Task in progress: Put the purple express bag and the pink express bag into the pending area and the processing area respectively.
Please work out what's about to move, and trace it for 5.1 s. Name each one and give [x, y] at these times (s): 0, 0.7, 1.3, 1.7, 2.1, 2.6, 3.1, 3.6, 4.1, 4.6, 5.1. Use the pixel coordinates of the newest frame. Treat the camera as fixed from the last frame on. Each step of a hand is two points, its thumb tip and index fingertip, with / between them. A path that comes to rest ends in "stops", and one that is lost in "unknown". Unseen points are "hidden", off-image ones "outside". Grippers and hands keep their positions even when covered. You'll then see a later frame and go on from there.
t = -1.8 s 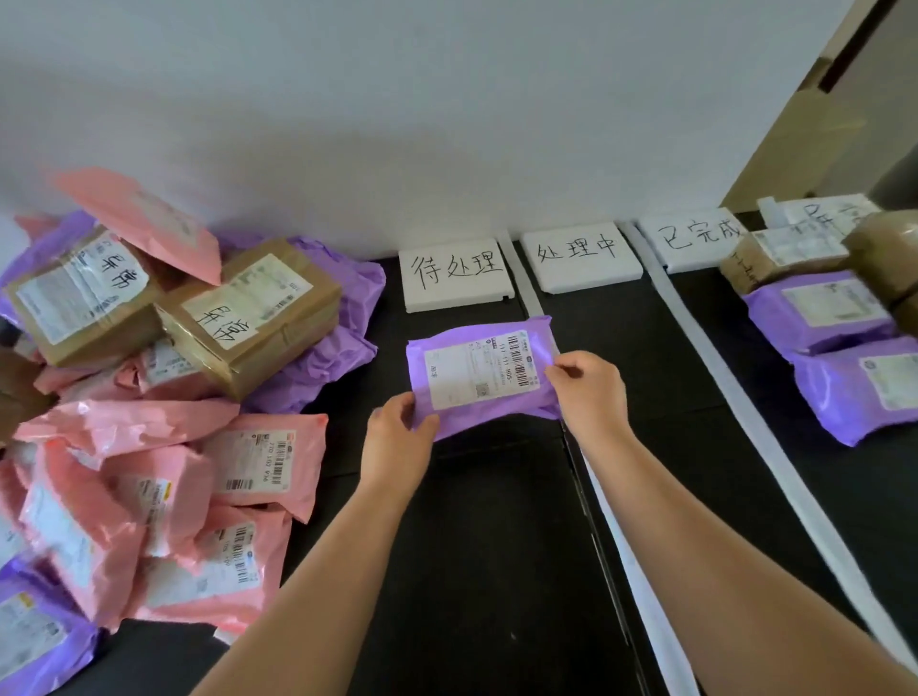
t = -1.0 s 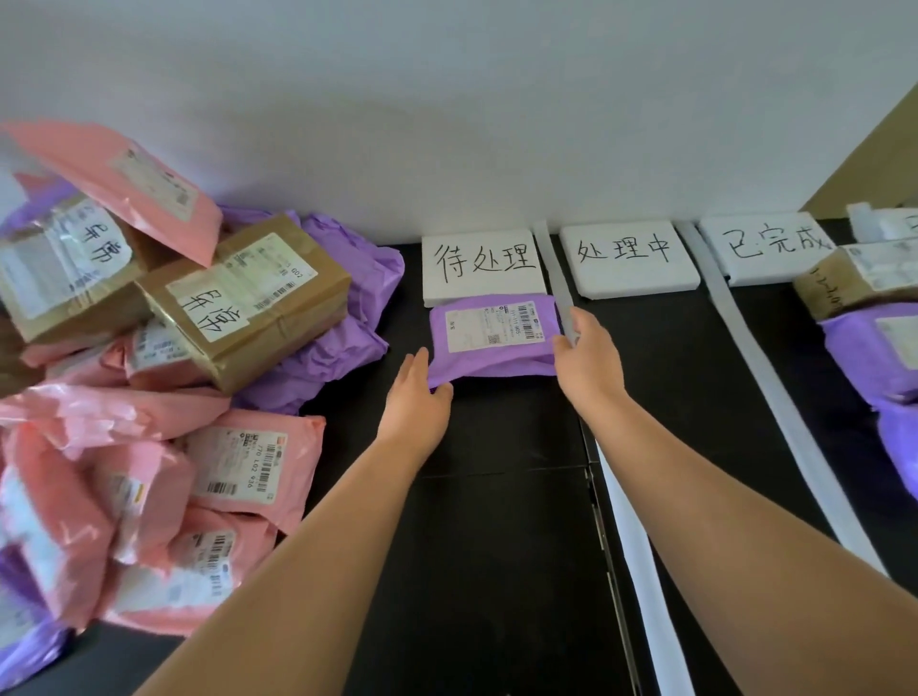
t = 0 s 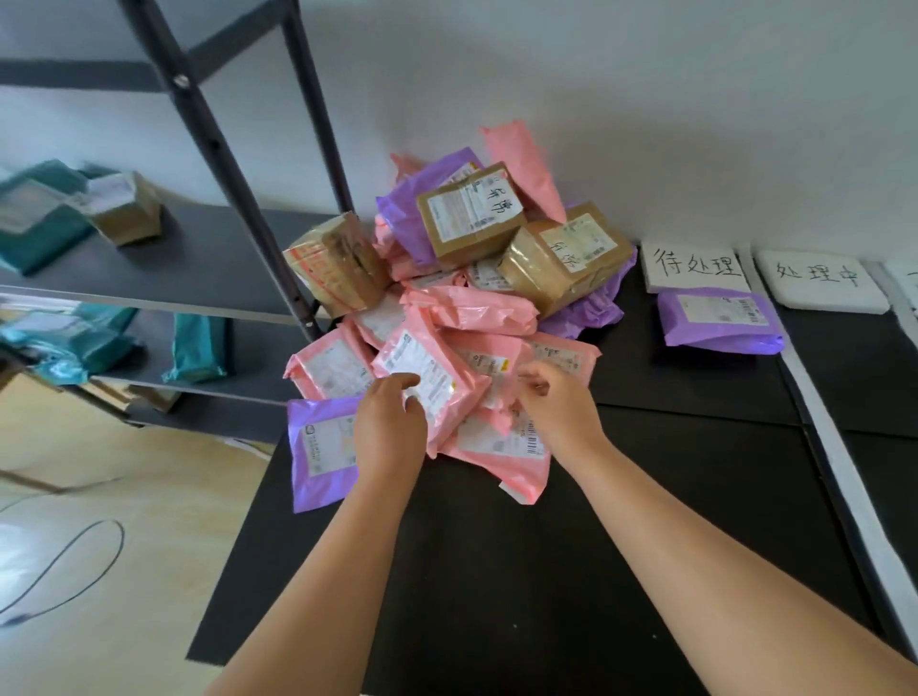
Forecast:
pink express bag with yellow-marked label: [427, 376] [418, 377] [465, 398] [533, 409] [649, 380] [773, 377] [811, 396] [821, 400] [808, 414] [805, 399] [818, 446]
left hand: [401, 397]/[413, 377] [416, 449]/[415, 430] [407, 378]/[413, 345] [511, 384]/[516, 379] [612, 352]/[604, 354] [740, 343]/[710, 351] [794, 344]/[743, 359] [758, 366]/[748, 359] [736, 397]/[726, 364] [778, 368]/[801, 386] [810, 399]/[809, 401]
right hand: [522, 378]/[515, 371] [459, 382]/[456, 375] [516, 370]/[502, 360] [580, 370]/[582, 331] [772, 400]/[793, 363] outside outside outside outside outside outside

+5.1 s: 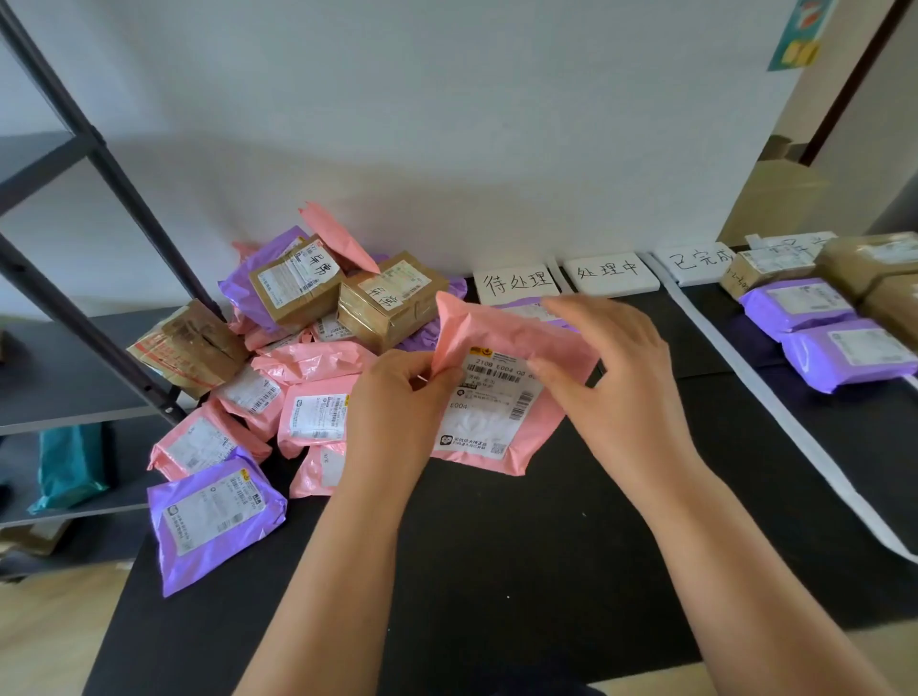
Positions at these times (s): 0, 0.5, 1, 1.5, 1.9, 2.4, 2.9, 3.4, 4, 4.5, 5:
pink express bag with yellow-marked label: [498, 390] [576, 414] [656, 388] [702, 385] [694, 355] [639, 327] [625, 329] [638, 318] [649, 316] stops
left hand: [457, 358]/[460, 360] [577, 363]/[566, 343] [625, 392]/[602, 363] [663, 365]/[651, 351] [702, 341]/[683, 333] [643, 317]/[632, 312] [633, 328]/[623, 313] [657, 337]/[637, 320] [568, 401]/[546, 373] [411, 449]/[405, 419] [359, 356]/[349, 332]
right hand: [534, 360]/[543, 307] [651, 371]/[658, 367] [785, 370]/[784, 368] [824, 369]/[816, 368] [799, 321]/[790, 320] [714, 306]/[703, 296] [685, 316]/[674, 307] [700, 307]/[689, 294] [635, 365]/[627, 344] [498, 419]/[495, 390] [436, 329]/[434, 311]

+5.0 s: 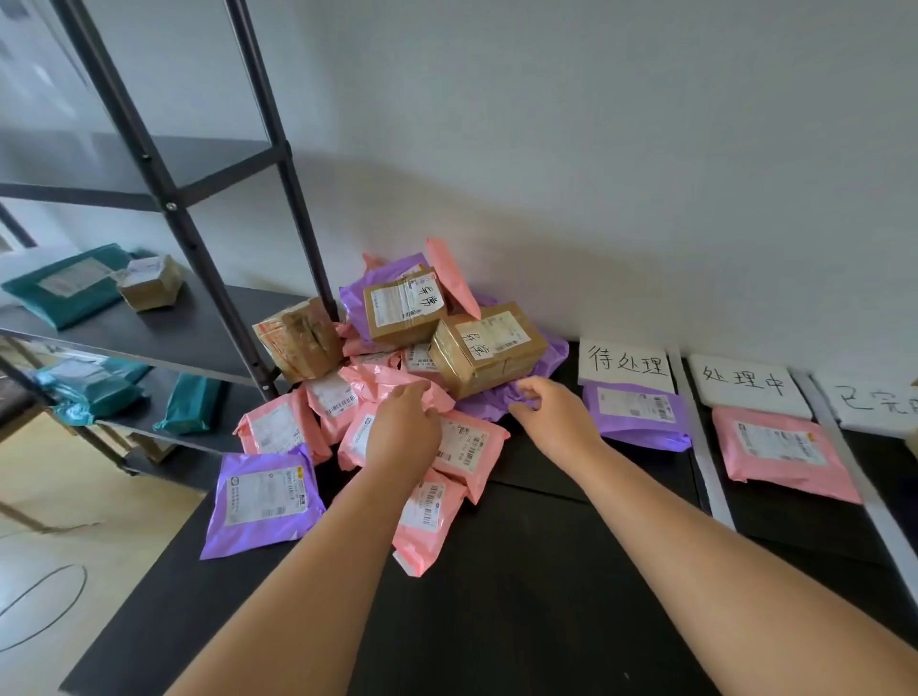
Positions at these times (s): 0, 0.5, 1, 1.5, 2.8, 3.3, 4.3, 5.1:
pink express bag with orange handwriting: [452, 277] [453, 274] [457, 274] [447, 270] [521, 414] [514, 416] [549, 403] [551, 465]
left hand: [426, 405]/[426, 376] [394, 323]/[401, 302] [389, 309]/[397, 291] [391, 249]/[403, 271] [434, 418]/[431, 410] [396, 390]/[393, 390] [408, 435]/[403, 433] [415, 426]/[420, 440]
right hand: [512, 400]/[517, 379] [464, 297]/[466, 292] [471, 284]/[466, 287] [481, 288]/[475, 288] [586, 416]/[595, 402] [567, 435]/[566, 448] [623, 475]/[615, 479] [641, 463]/[621, 454]

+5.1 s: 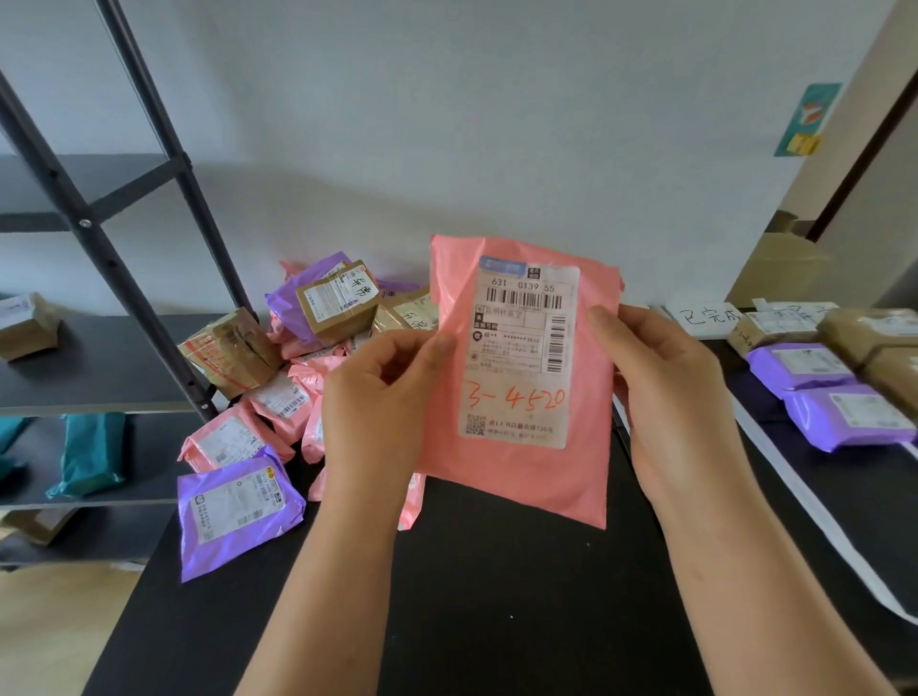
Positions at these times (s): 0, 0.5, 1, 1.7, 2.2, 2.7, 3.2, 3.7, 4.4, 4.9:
pink express bag with orange handwriting: [519, 370] [513, 375] [520, 385] [644, 507] outside outside outside outside [892, 487] [896, 482]
left hand: [443, 331]/[448, 340] [440, 333]/[442, 353] [444, 345]/[454, 362] [615, 462]/[630, 464] outside outside outside [904, 478]/[884, 469] [896, 487]/[865, 470] [899, 476]/[855, 438]
right hand: [592, 314]/[578, 315] [581, 343]/[588, 379] [588, 357]/[589, 387] [741, 498]/[765, 450] outside outside outside outside outside outside

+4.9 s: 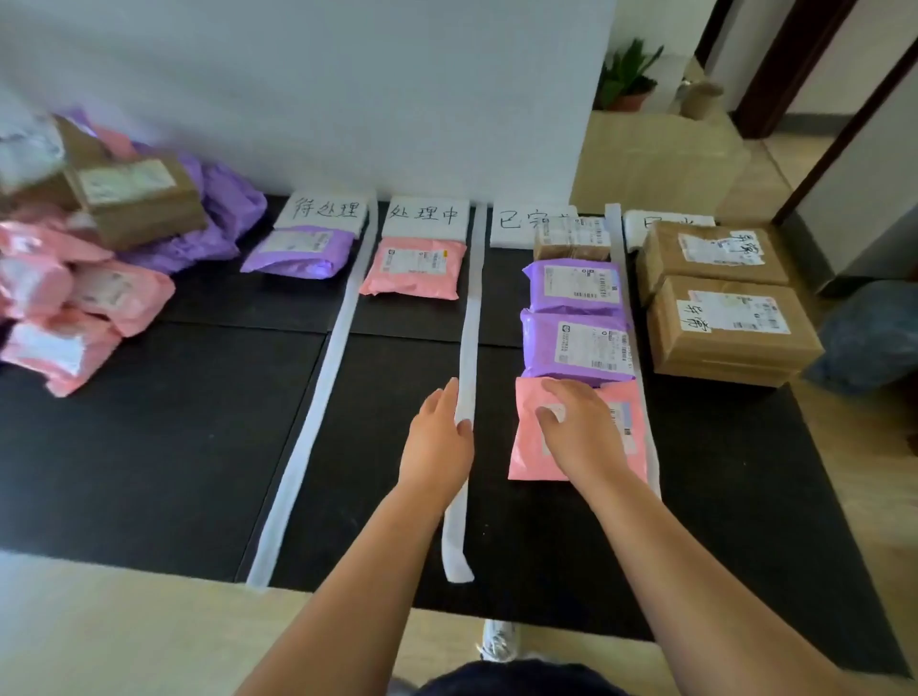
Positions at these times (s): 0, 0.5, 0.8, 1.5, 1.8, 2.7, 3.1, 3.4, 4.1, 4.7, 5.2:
pink express bag with printed label: [50, 241] [50, 241] [50, 241] [50, 241] [50, 241] [33, 247] outside outside outside outside outside
left hand: [465, 416]/[449, 368] [205, 482]/[200, 440] [16, 541]/[24, 497] outside outside outside outside outside outside outside outside
right hand: [542, 405]/[547, 380] [290, 468]/[295, 424] [96, 524]/[113, 476] [1, 372]/[18, 342] outside/[9, 287] [32, 235]/[40, 233] outside outside outside outside outside

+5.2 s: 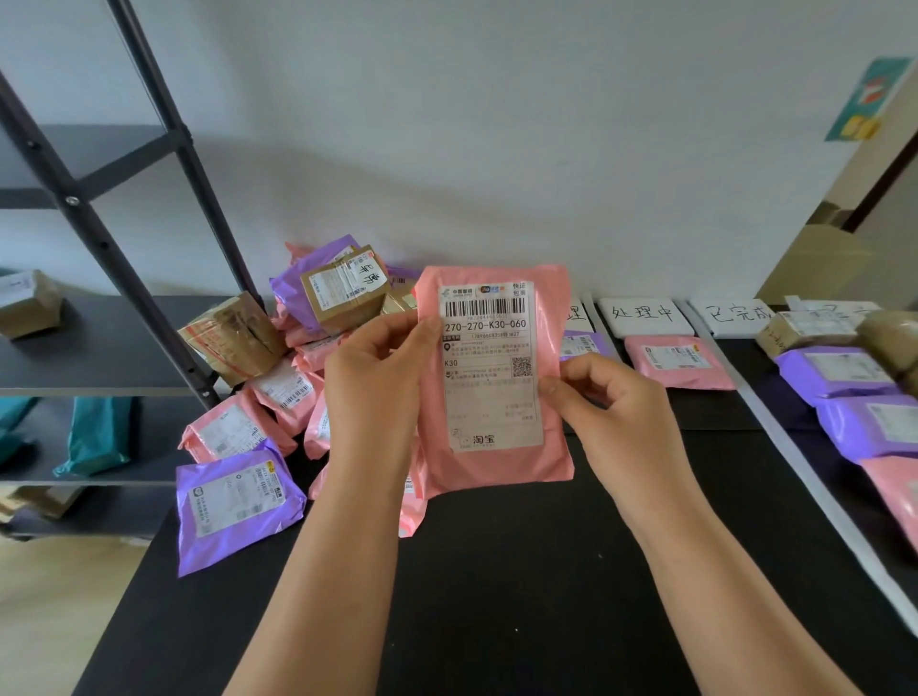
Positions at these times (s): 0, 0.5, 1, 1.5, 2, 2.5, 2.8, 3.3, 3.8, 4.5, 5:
pink express bag with printed label: [492, 376] [510, 402] [520, 421] [544, 393] [510, 388] [499, 397] [498, 384] [488, 391] [504, 439] [850, 635] outside
left hand: [433, 317]/[438, 311] [459, 328]/[467, 333] [458, 340]/[467, 346] [497, 377]/[496, 379] [463, 368]/[458, 383] [457, 376]/[453, 382] [460, 392]/[458, 380] [446, 424]/[443, 408] [466, 456]/[464, 445] [785, 561]/[766, 556] outside
right hand: [542, 382]/[538, 387] [574, 322]/[562, 340] [591, 324]/[577, 346] [630, 318]/[611, 344] [561, 370]/[559, 377] [557, 382]/[552, 379] [555, 385]/[557, 370] [531, 441]/[537, 418] [549, 480]/[561, 484] outside outside

